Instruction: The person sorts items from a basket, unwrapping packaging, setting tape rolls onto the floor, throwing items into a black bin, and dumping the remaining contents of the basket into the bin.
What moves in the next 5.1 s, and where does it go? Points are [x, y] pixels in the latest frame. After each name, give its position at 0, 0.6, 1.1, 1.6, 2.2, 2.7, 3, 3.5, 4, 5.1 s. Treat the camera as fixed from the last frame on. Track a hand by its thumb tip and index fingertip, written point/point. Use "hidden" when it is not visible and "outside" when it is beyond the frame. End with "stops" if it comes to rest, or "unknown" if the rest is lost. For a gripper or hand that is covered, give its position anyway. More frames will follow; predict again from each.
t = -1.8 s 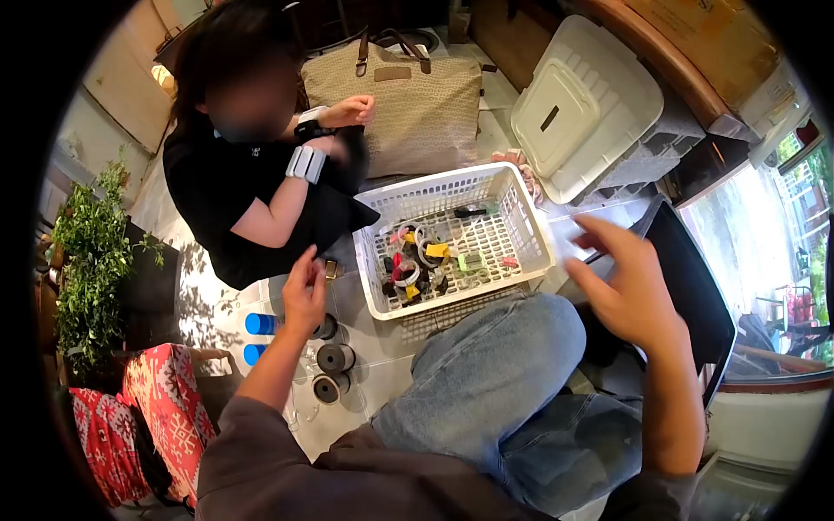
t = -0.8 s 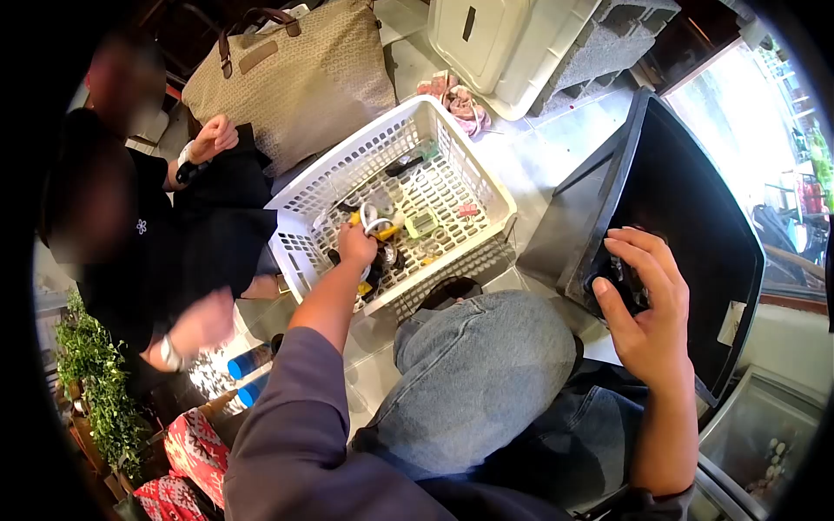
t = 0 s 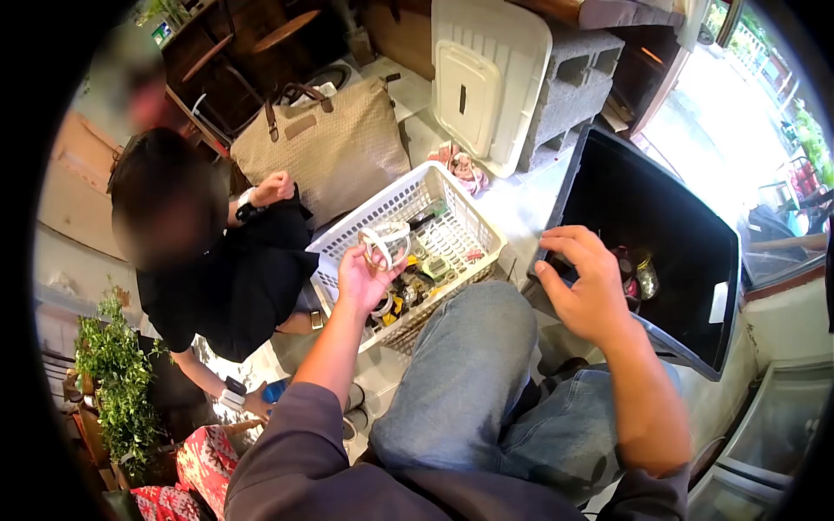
bunch of white tape rolls: [383, 245] [479, 286] [431, 288] [329, 312] [340, 317] [332, 291] [292, 227] [383, 203] [396, 179] [356, 226]
thin white tape roll: [388, 247] [481, 371] hidden hidden hidden [472, 262] [328, 249] [394, 207] [406, 186] [368, 222]
wide white tape roll: [382, 306] [382, 306] [382, 306] [382, 306] [382, 306] [382, 306] [382, 306] [382, 306] [358, 274] [346, 233]
tape roll with pink scrap: hidden hidden hidden hidden hidden hidden hidden hidden [379, 286] [424, 275]
left hand: [363, 248]/[375, 242] [484, 261]/[480, 257] [413, 267]/[412, 269] [307, 293]/[319, 294] [334, 307]/[332, 303] [332, 287]/[328, 284] [304, 226]/[302, 213] [379, 274]/[377, 269] [359, 280]/[358, 276] [334, 224]/[352, 213]
right hand: [546, 266]/[549, 245] [485, 268]/[485, 246] [502, 360]/[526, 325] [504, 396]/[506, 379] [504, 379]/[510, 370] [476, 269]/[482, 275] [304, 222]/[316, 237] [374, 185]/[377, 187] [396, 158]/[395, 159] [357, 184]/[343, 203]

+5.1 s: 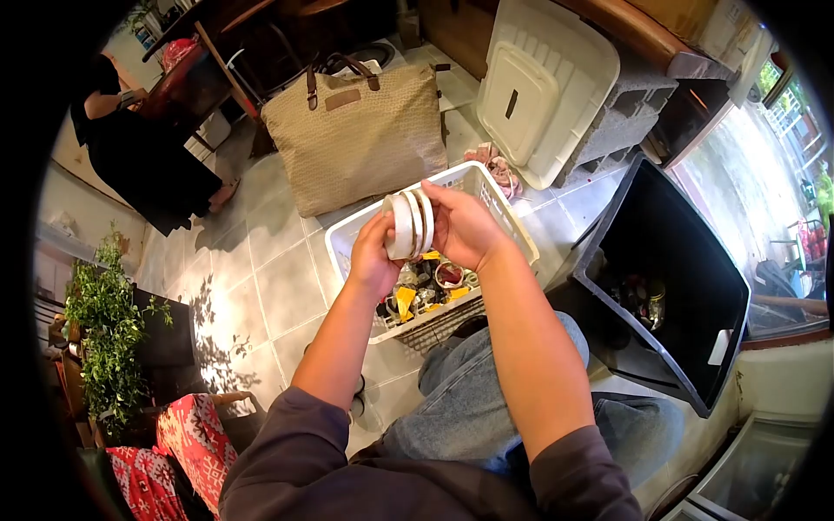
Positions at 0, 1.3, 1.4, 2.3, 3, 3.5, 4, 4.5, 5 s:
bunch of white tape rolls: [414, 221] [642, 311] hidden hidden hidden hidden hidden hidden hidden
thin white tape roll: [426, 219] [342, 248] [345, 251] [497, 315] hidden hidden hidden hidden hidden
wide white tape roll: [399, 225] [647, 305] hidden hidden hidden hidden hidden hidden hidden
tape roll with pink scrap: [450, 275] [450, 275] [450, 275] [450, 275] [450, 275] [428, 253] [604, 261] hidden hidden
left hand: [387, 213]/[408, 205] [358, 240]/[391, 250] [358, 243]/[389, 251] [443, 287]/[447, 254] [433, 273]/[428, 255] [431, 246]/[426, 245] [585, 264]/[587, 209] [407, 302]/[396, 277] [390, 254]/[386, 240]
right hand: [426, 178]/[406, 195] [667, 280]/[677, 275] [652, 293]/[664, 274] [534, 308]/[532, 294] [632, 289]/[641, 255] [635, 277]/[641, 249] [713, 255]/[717, 233] [692, 257]/[691, 241] [679, 251]/[678, 236]

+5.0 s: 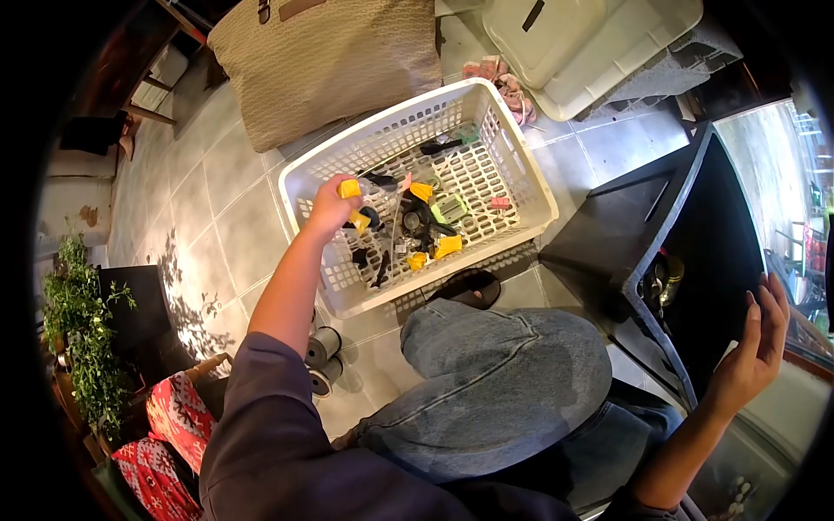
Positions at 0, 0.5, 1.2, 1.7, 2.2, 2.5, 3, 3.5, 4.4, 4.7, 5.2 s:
clear plastic wrapper: hidden [404, 232] [383, 225] [417, 227] [342, 236] [245, 320] hidden hidden hidden hidden hidden
left hand: [362, 200]/[357, 180] [401, 259]/[409, 237] [391, 230]/[387, 223] [420, 228]/[421, 227] [329, 244]/[332, 242] [234, 325]/[235, 317] [259, 333]/[247, 328] [387, 253]/[379, 230] [442, 261]/[450, 249] [397, 225]/[399, 217] [450, 241]/[443, 211]

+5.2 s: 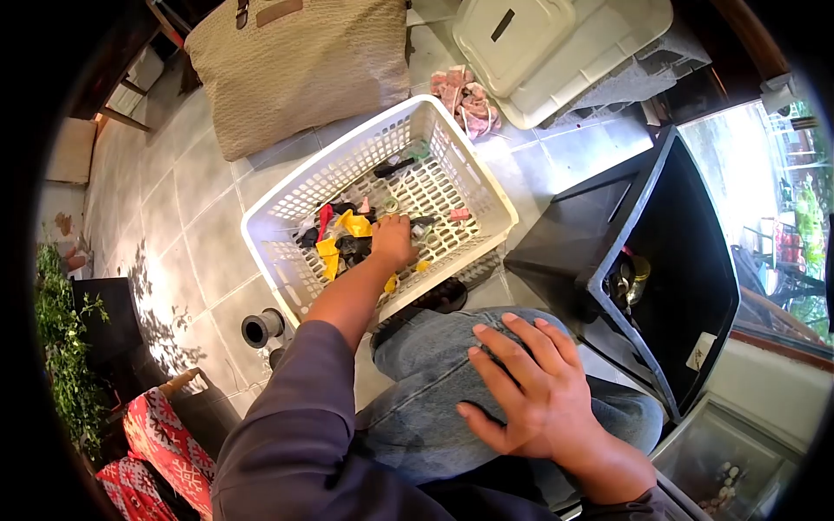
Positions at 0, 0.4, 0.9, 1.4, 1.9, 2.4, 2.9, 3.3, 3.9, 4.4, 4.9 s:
light green rectangular gadget: [405, 225] [396, 229] [258, 259] [231, 352] [246, 356] stops
small clear tape roll: hidden hidden hidden hidden hidden hidden [367, 204] [309, 248] [319, 270] [305, 265] [245, 325]
left hand: [416, 249]/[408, 220] [390, 247]/[373, 210] [267, 277]/[247, 268] [245, 361]/[235, 366] [258, 362]/[252, 368] [374, 228]/[378, 211] [384, 226]/[374, 206] [307, 248]/[314, 246] [312, 260]/[316, 273] [313, 258]/[316, 275] [245, 318]/[246, 327]

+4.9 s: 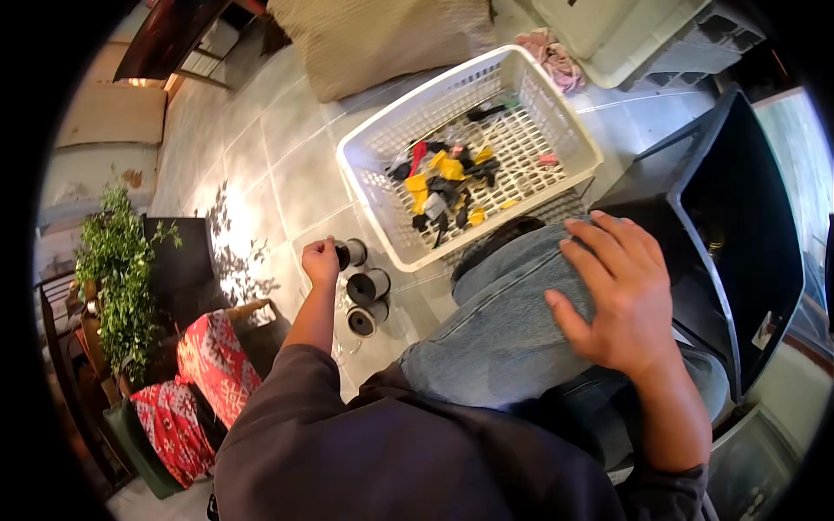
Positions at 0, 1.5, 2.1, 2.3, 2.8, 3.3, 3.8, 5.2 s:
small clear plastic piece: hidden [467, 147] [428, 143] [330, 194] hidden hidden hidden hidden
small green tape roll: [511, 100] [511, 100] [511, 100] [511, 100] [511, 100] [511, 100] [511, 100] [518, 144]
left hand: [330, 238]/[329, 248] [469, 159]/[466, 149] [429, 144]/[426, 139] [329, 196]/[328, 194] [370, 220]/[367, 216] [389, 230]/[378, 220] [405, 198]/[385, 174] [516, 142]/[516, 126]
right hand: [563, 294]/[577, 247] [568, 287]/[583, 241] [571, 281]/[587, 237] [561, 293]/[575, 245] [542, 308]/[562, 248] [551, 307]/[571, 244] [543, 301]/[563, 244] [563, 286]/[577, 236]

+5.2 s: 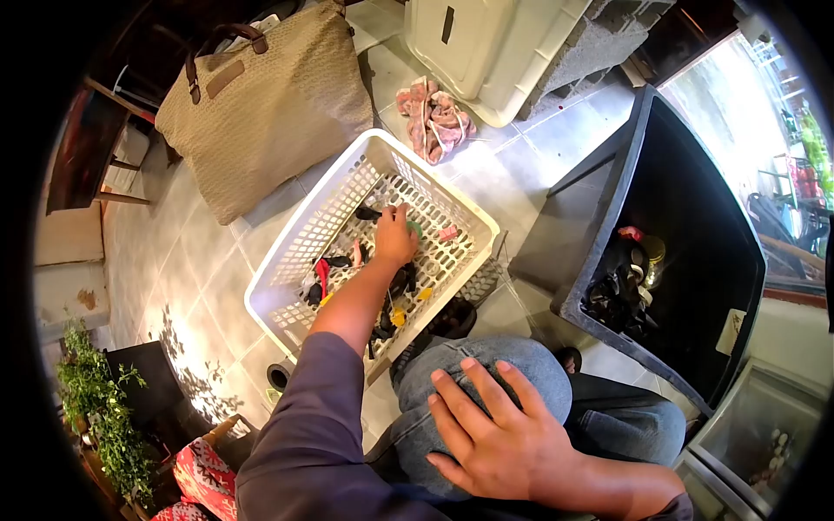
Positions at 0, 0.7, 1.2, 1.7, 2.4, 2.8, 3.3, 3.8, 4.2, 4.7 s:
small green tape roll: [413, 229] [404, 255] [337, 322] [264, 404] hidden hidden hidden [291, 417] hidden hidden
small clear plastic scrap: hidden hidden hidden hidden hidden hidden [351, 262] [254, 383] hidden hidden
left hand: [411, 227]/[407, 209] [395, 257]/[396, 256] [342, 327]/[326, 329] [271, 398]/[254, 396] [351, 262]/[346, 239] [395, 226]/[386, 205] [354, 272]/[346, 257] [250, 385]/[249, 384] [275, 388]/[270, 382] [358, 344]/[358, 328]
right hand: [440, 456]/[448, 401] [432, 467]/[437, 419] [436, 477]/[444, 429] [431, 468]/[433, 427] [434, 462]/[436, 418] [448, 453]/[455, 410] [440, 463]/[441, 420] [437, 470]/[436, 433] [434, 467]/[435, 429] [431, 456]/[432, 416]

